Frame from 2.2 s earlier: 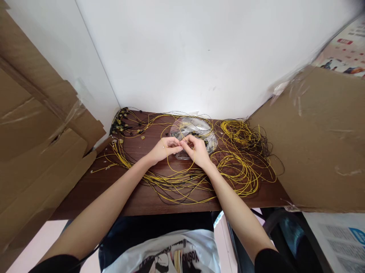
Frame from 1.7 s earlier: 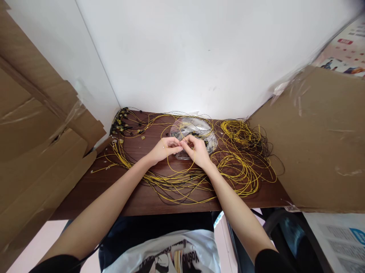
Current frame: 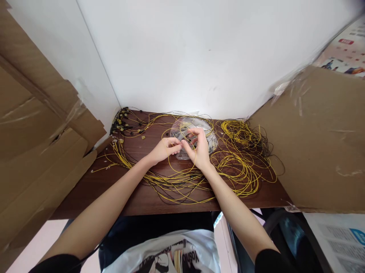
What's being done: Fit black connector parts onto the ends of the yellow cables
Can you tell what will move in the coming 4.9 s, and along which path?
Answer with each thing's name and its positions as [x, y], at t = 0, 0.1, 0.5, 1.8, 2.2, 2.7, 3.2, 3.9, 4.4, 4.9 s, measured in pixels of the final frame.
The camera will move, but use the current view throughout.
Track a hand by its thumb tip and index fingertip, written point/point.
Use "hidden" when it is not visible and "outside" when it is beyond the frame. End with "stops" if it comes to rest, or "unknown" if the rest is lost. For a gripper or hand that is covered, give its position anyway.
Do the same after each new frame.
small black connector part: hidden hidden [186, 137] [189, 136] [181, 142] [180, 141] [180, 144] stops
left hand: [185, 147]/[181, 149] [185, 147]/[181, 150] [185, 148]/[182, 149] [185, 147]/[183, 148] [183, 142]/[181, 145] [181, 143]/[180, 140] stops
right hand: [184, 141]/[187, 132] [184, 142]/[187, 133] [186, 139]/[186, 135] [189, 138]/[186, 135] [185, 145]/[182, 144] [182, 143]/[181, 144] [182, 145]/[182, 148] stops

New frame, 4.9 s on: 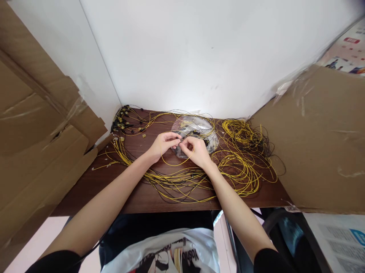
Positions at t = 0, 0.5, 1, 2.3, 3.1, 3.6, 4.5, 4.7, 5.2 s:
right hand: [182, 145]/[182, 149] [182, 146]/[183, 150] [182, 147]/[184, 152] [184, 142]/[181, 141] [185, 141]/[182, 141] [183, 142]/[182, 142] [182, 142]/[183, 143] [183, 142]/[183, 143] [185, 138]/[185, 141]

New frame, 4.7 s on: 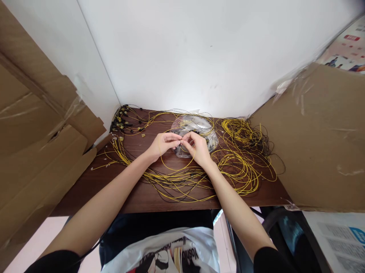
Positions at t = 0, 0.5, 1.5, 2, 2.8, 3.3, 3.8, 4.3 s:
right hand: [182, 141]/[182, 142] [185, 137]/[184, 141] [242, 135]/[240, 124] [199, 143]/[191, 146] [195, 140]/[188, 138] [194, 141]/[189, 140] stops

